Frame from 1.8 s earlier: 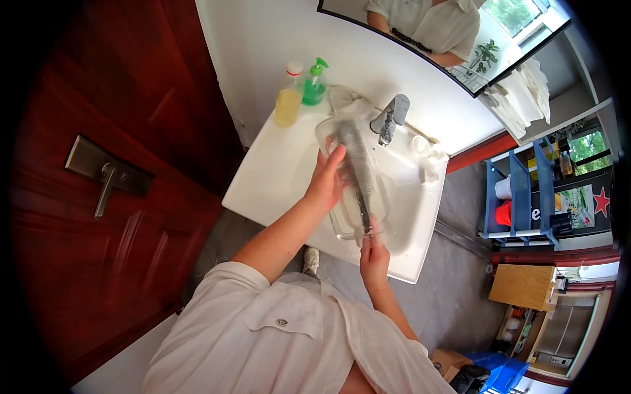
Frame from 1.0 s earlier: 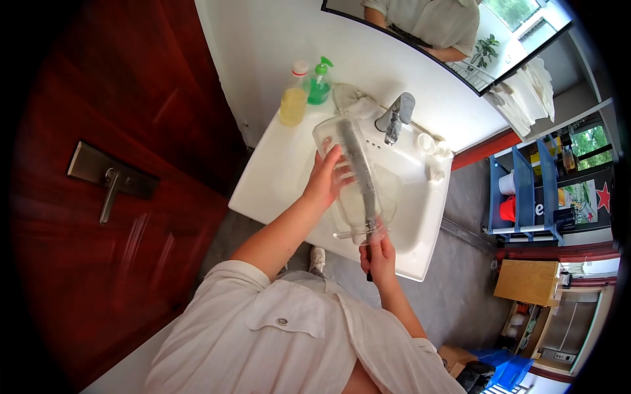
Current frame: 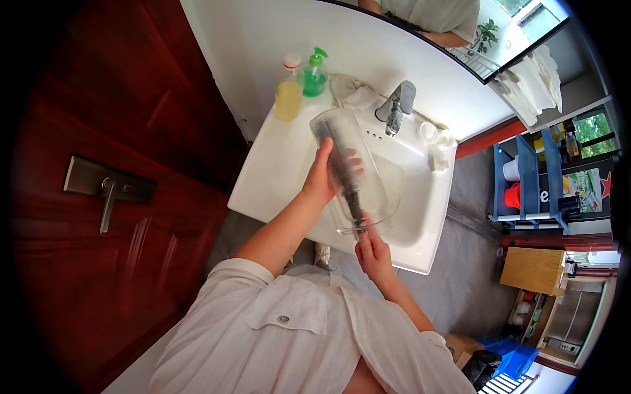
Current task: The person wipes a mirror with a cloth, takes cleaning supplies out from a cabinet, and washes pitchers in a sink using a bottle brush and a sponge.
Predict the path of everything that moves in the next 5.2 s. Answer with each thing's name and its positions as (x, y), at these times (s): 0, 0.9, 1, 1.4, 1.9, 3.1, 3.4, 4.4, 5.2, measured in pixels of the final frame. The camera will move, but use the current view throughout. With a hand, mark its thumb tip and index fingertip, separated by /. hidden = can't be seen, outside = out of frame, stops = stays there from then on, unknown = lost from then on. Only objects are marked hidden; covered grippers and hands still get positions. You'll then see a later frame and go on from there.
clear glass pitcher: (347, 171) (336, 173) (335, 173) (345, 173) (338, 169) (345, 157) (344, 160) (384, 177) (396, 179)
black bottle brush: (352, 197) (354, 197) (360, 197) (376, 195) (382, 215) (396, 237) (416, 234) (386, 201) (397, 202)
left hand: (325, 140)/(343, 141) (316, 143)/(322, 143) (325, 147)/(319, 146) (338, 146)/(322, 152) (328, 140)/(313, 148) (332, 120)/(322, 131) (336, 129)/(325, 138) (371, 146)/(385, 147) (374, 152)/(376, 155)
right hand: (361, 236)/(363, 214) (367, 240)/(369, 216) (378, 237)/(376, 211) (401, 238)/(391, 212) (404, 254)/(400, 233) (420, 268)/(422, 249) (450, 263)/(443, 242) (395, 237)/(385, 223) (404, 234)/(401, 220)

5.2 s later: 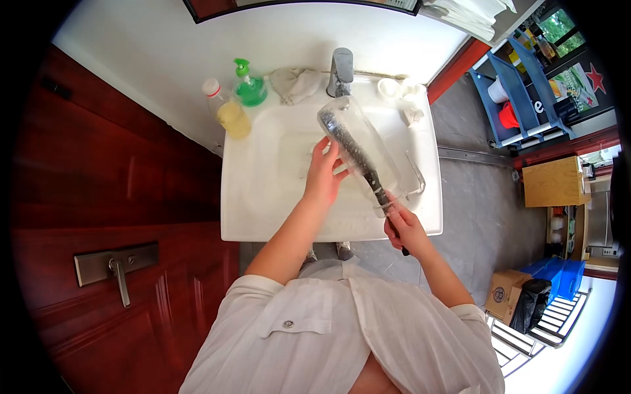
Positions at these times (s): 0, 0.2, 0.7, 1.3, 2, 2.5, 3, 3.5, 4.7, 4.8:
clear glass pitcher: (363, 154) (345, 159) (314, 161) (308, 163) (283, 158) (335, 181) (339, 165) (302, 160) (291, 145) (291, 143)
black bottle brush: (371, 178) (356, 186) (354, 205) (358, 208) (381, 157) (370, 160) stops
small white sponge cloth: (411, 114) (411, 114) (411, 114) (411, 114) (411, 114) (411, 114) (411, 114) (411, 114) (356, 139) (354, 140)
left hand: (326, 138)/(335, 137) (317, 146)/(339, 141) (291, 145)/(298, 155) (288, 145)/(307, 149) (268, 152)/(261, 156) (318, 142)/(325, 163) (324, 206)/(320, 205) (277, 190)/(291, 194) (276, 152)/(277, 155) (276, 151)/(278, 154)
right hand: (392, 208)/(385, 193) (378, 217)/(362, 209) (382, 235)/(379, 212) (391, 237)/(386, 217) (402, 165)/(396, 172) (342, 145)/(335, 147) (368, 138)/(352, 143) (391, 121)/(399, 105) (354, 143)/(362, 145) (352, 135)/(356, 142)

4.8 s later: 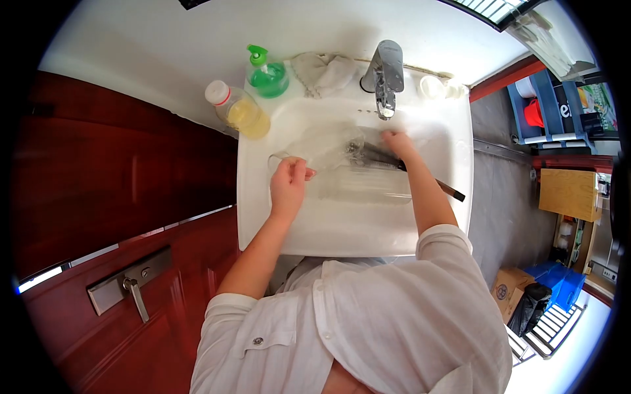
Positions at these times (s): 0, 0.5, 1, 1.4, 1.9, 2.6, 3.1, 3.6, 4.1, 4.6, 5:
clear glass pitcher: (320, 153) (372, 150) (391, 144) (389, 142) (395, 145) (387, 142) (344, 142) (392, 137) (354, 133) (352, 146) (317, 160)
small white sponge cloth: (385, 136) hidden hidden hidden hidden hidden hidden hidden (411, 149) stops
left hand: (303, 162)/(305, 164) (355, 151)/(355, 152) (399, 142)/(391, 143) (398, 139)/(390, 137) (408, 150)/(397, 149) (400, 145)/(391, 147) (355, 156)/(350, 156) (404, 157)/(399, 161) (377, 153)/(375, 154) (350, 152)/(347, 154) (308, 158)/(301, 161)
right hand: (384, 132)/(386, 139) (431, 78)/(414, 90) (399, 69)/(393, 84) (399, 61)/(393, 76) (400, 62)/(394, 75) (391, 68)/(385, 84) (389, 71)/(382, 87) (395, 62)/(388, 73) (394, 61)/(388, 73) (389, 77)/(383, 93) (394, 104)/(386, 122)

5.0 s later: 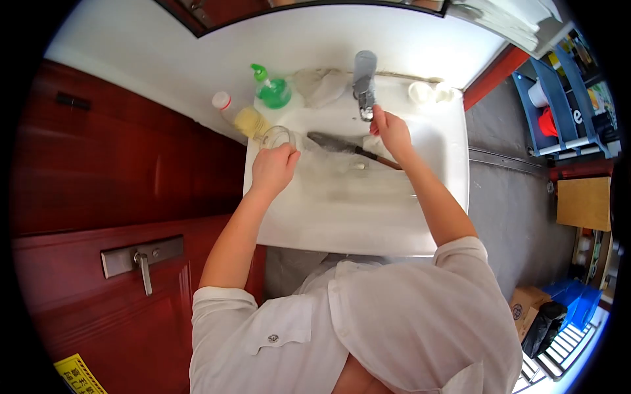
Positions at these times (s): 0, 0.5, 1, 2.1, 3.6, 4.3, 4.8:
clear glass pitcher: (306, 158) (301, 153) (363, 145) (332, 148) (379, 151) (385, 155) (379, 154)
small white sponge cloth: (373, 144) (365, 156) (413, 144) (381, 145) (378, 142) (378, 146) (361, 151)
left hand: (297, 155)/(292, 158) (274, 165)/(275, 169) (309, 148)/(320, 157) (288, 147)/(294, 156) (344, 157)/(352, 162) (361, 173)/(365, 174) (350, 176)/(353, 175)
right hand: (375, 107)/(372, 125) (364, 146)/(366, 142) (419, 129)/(404, 131) (383, 152)/(390, 143) (367, 145)/(367, 136) (367, 144)/(369, 142) (355, 148)/(357, 145)

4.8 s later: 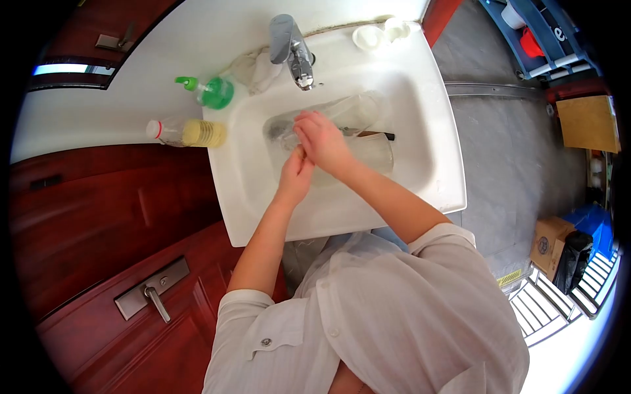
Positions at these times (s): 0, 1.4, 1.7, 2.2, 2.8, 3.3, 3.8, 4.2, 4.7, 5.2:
clear glass pitcher: (335, 119) (333, 120) (343, 117) (344, 116) (360, 118) (365, 129) (342, 136) (330, 129) (334, 142) (334, 142)
small white sponge cloth: (304, 126) (297, 128) (306, 110) (316, 104) (377, 95) (378, 146) (361, 142) (393, 141) (373, 137) (368, 140)
left hand: (310, 154)/(314, 152) (272, 137)/(302, 135) (290, 127)/(319, 124) (335, 148)/(337, 131) (342, 140)/(331, 121) (355, 111)/(346, 129) (335, 97)/(323, 115) (309, 98)/(307, 120) (333, 112)/(328, 134) (320, 110)/(314, 133)
right hand: (304, 123)/(306, 119) (297, 133)/(297, 128) (303, 113)/(304, 109) (315, 104)/(315, 98) (378, 106)/(374, 82) (379, 147)/(376, 114) (376, 153)/(359, 141) (394, 145)/(386, 130) (366, 134)/(365, 132) (373, 150)/(360, 142)

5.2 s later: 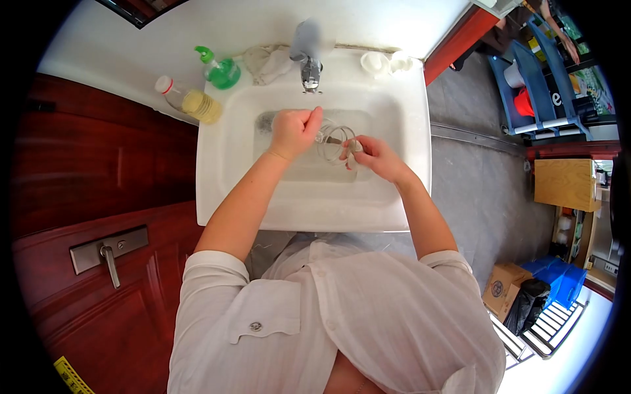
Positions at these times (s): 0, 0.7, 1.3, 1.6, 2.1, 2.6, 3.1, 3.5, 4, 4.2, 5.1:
clear glass pitcher: (323, 140) (310, 133) (303, 136) (300, 140) (301, 139) (297, 135) (283, 140) (286, 144) (254, 147) (252, 147) (225, 142)
small white sponge cloth: (352, 148) (349, 133) (337, 114) (343, 144) (336, 151) (330, 139) (316, 131) (325, 130) (273, 146) (255, 159) (217, 152)
left hand: (319, 110)/(308, 128) (316, 104)/(310, 123) (333, 165)/(311, 175) (333, 164)/(319, 176) (325, 159)/(312, 171) (330, 164)/(318, 170) (320, 171)/(306, 179) (298, 164)/(277, 176) (259, 150)/(267, 177) (250, 162)/(267, 178) (220, 152)/(237, 159)
right hand: (355, 157)/(344, 148) (341, 130)/(355, 134) (332, 121)/(341, 107) (333, 146)/(337, 159) (330, 159)/(334, 152) (323, 155)/(324, 144) (313, 136)/(321, 133) (327, 120)/(321, 124) (271, 155)/(279, 148) (254, 171)/(261, 160) (217, 155)/(219, 147)

